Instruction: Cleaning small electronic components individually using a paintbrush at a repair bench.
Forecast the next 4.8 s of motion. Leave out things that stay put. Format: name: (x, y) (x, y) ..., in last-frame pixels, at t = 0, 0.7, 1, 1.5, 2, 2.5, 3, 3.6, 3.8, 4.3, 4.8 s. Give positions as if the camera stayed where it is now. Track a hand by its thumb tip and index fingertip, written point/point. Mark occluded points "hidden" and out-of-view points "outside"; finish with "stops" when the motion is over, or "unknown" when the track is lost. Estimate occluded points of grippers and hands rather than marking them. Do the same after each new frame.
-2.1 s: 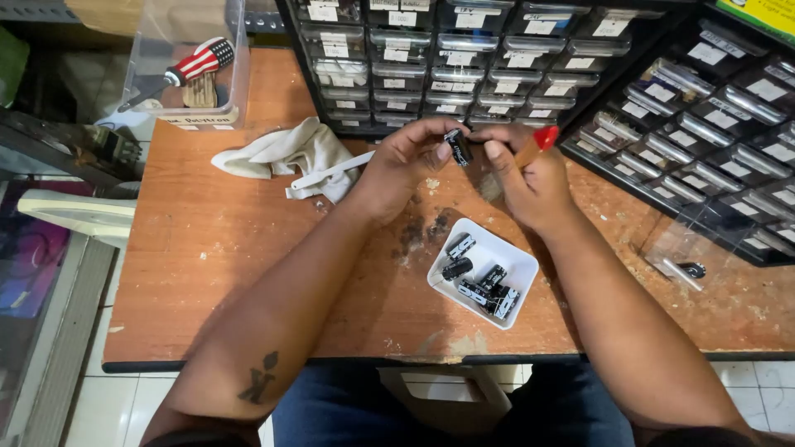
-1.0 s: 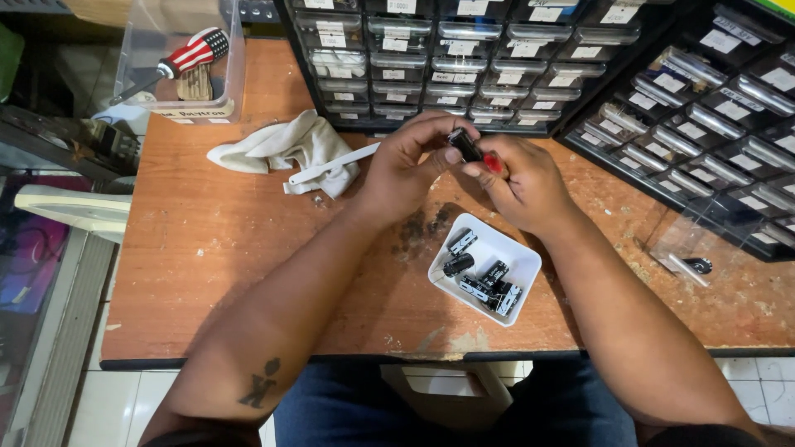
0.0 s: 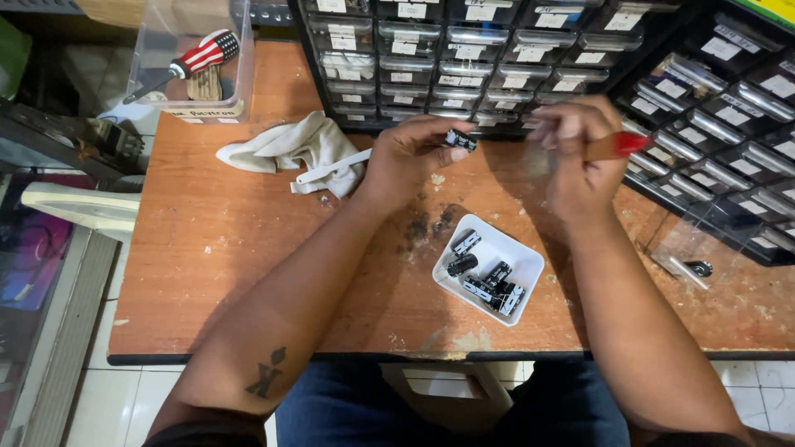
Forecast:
wooden paintbrush with red tip: (586, 150) (582, 157) (559, 159) (554, 161) (559, 163) (565, 154) (564, 157) (595, 158) (575, 159) (574, 153) (584, 146)
black cylindrical capacitor: (461, 140) (459, 145) (457, 144) (465, 154) (457, 145) (466, 151) (465, 151) (470, 156) (468, 158) (469, 162) (471, 169)
left hand: (466, 152)/(466, 123) (461, 157)/(461, 129) (454, 151)/(452, 112) (464, 154)/(456, 129) (459, 145)/(460, 118) (464, 157)/(460, 111) (474, 168)/(467, 115) (474, 173)/(467, 124) (471, 175)/(468, 128) (476, 179)/(469, 133) (472, 184)/(467, 151)
right hand: (573, 120)/(538, 116) (565, 149)/(538, 131) (528, 156)/(521, 128) (535, 145)/(517, 136) (539, 130)/(514, 139) (548, 130)/(521, 131) (535, 137)/(511, 141) (598, 129)/(544, 135) (566, 125)/(526, 153) (569, 126)/(526, 136) (586, 111)/(538, 140)

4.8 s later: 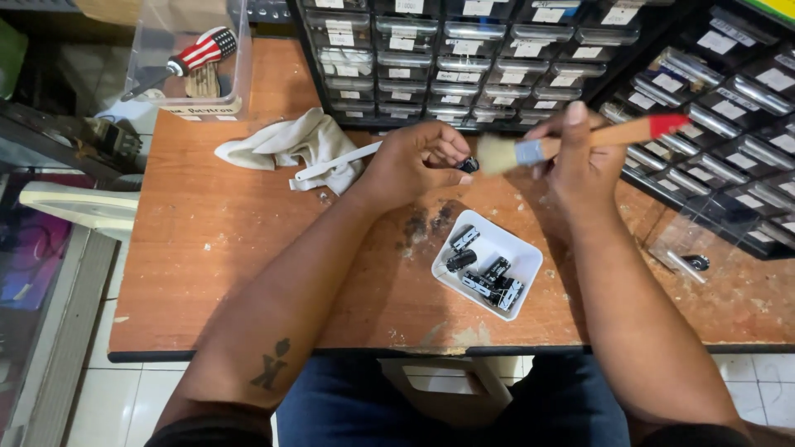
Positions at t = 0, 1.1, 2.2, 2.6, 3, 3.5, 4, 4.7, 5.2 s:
wooden paintbrush with red tip: (581, 140) (559, 136) (556, 152) (552, 145) (552, 153) (558, 140) (546, 148) (555, 150) (540, 153)
left hand: (469, 180)/(465, 147) (466, 185)/(450, 160) stops
right hand: (583, 105)/(535, 135) (546, 104)/(515, 137) (521, 127)/(506, 158) (522, 120)/(519, 154) (519, 125)/(508, 160) (531, 109)/(513, 140) (511, 128)/(514, 153) (515, 128)/(519, 164) (499, 132)/(515, 162)

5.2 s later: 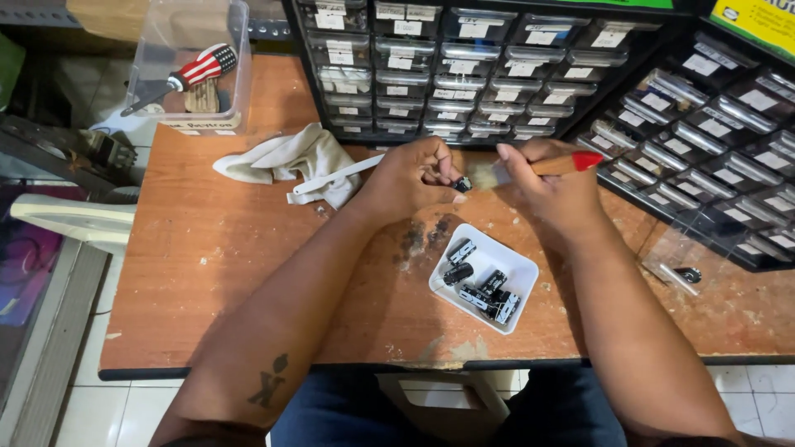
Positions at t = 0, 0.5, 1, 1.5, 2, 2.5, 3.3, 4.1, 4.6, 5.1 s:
wooden paintbrush with red tip: (534, 169) (546, 171) (545, 168) (545, 168) (541, 169) (526, 170) (558, 165) (556, 167) (562, 161) (553, 165)
black cylindrical capacitor: (461, 184) (454, 184) (450, 185) (448, 180) (453, 185) (461, 184) (453, 161) (456, 168) stops
left hand: (463, 201)/(448, 177) (460, 200)/(446, 178) (456, 200)/(447, 177) (455, 200)/(450, 170) (460, 200)/(456, 166) (463, 200)/(459, 153) (458, 169)/(451, 133) (460, 178)/(454, 143) (456, 175)/(448, 142) (455, 178)/(449, 147)
right hand: (493, 148)/(510, 178) (510, 149)/(503, 174) (511, 143)/(501, 170) (507, 143)/(495, 168) (505, 146)/(500, 168) (498, 153)/(509, 168) (539, 136)/(518, 156) (522, 141)/(506, 162) (559, 131)/(525, 156) (523, 137)/(507, 156)

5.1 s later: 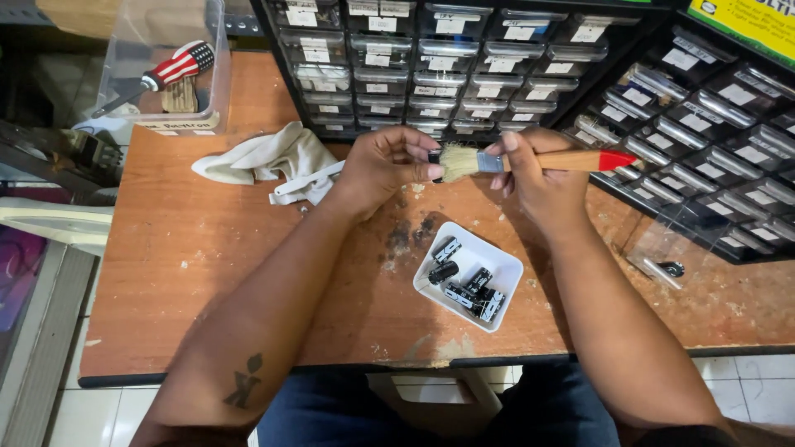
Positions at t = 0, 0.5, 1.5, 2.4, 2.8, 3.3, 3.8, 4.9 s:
left hand: (440, 175)/(434, 144) (443, 178)/(436, 149) (441, 169)/(433, 141) (440, 162)/(441, 138) stops
right hand: (507, 134)/(492, 153) (493, 144)/(484, 164) (537, 127)/(512, 153) (514, 125)/(498, 147) (517, 132)/(499, 154) (496, 141)/(484, 161) (511, 122)/(492, 146) (509, 138)/(498, 159)

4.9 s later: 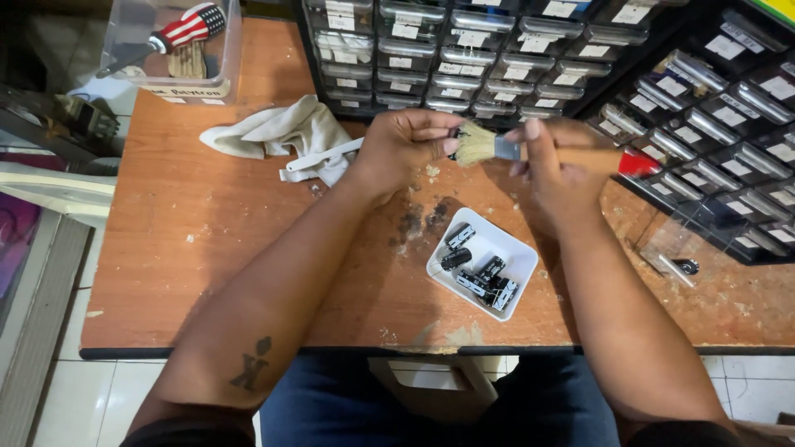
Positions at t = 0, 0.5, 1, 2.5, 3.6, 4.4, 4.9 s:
wooden paintbrush with red tip: (556, 154) (537, 164) (506, 153) (506, 146) stops
black cylindrical capacitor: (453, 143) (465, 135) (471, 148) hidden hidden hidden (692, 255)
left hand: (460, 145)/(459, 117) (460, 144)/(466, 105) (477, 163)/(462, 128) (679, 235)/(693, 250) (686, 249)/(694, 268) (679, 244)/(690, 264) (448, 263)/(470, 264)
right hand: (533, 123)/(518, 144) (501, 135)/(519, 174) (467, 145)/(456, 136) (475, 139)/(457, 134) (470, 136)/(458, 141) (470, 132)/(457, 136) (470, 128)/(457, 134)

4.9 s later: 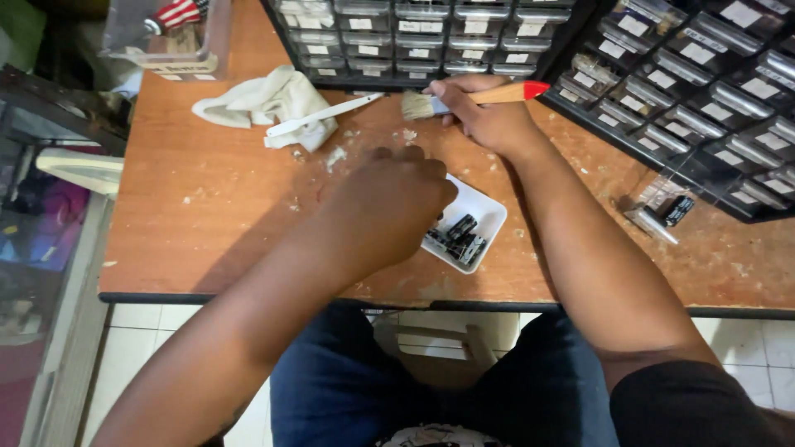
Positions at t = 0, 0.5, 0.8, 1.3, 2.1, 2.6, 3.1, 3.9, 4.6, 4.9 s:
wooden paintbrush with red tip: (475, 98) (474, 98) (482, 97) (479, 95) (479, 94) (485, 103) (484, 106) (500, 87) (519, 80) (526, 76)
black cylindrical capacitor: hidden hidden hidden hidden (434, 181) (437, 63) (441, 82) (441, 71) (458, 80) (460, 86)
left hand: (410, 214)/(433, 216) (428, 224)/(432, 222) (425, 229)/(425, 227) (429, 244)/(430, 235) (432, 179)/(444, 172) (435, 65)/(425, 48) (438, 107)/(425, 79) (427, 74)/(434, 40) (446, 92)/(458, 83) (446, 98)/(459, 89)
right hand: (437, 85)/(430, 94) (436, 86)/(431, 95) (443, 80)/(431, 90) (445, 74)/(429, 88) (446, 74)/(431, 92) (467, 72)/(447, 97) (453, 74)/(437, 49) (466, 75)/(459, 61) (460, 85)/(480, 56) (461, 90)/(485, 65)

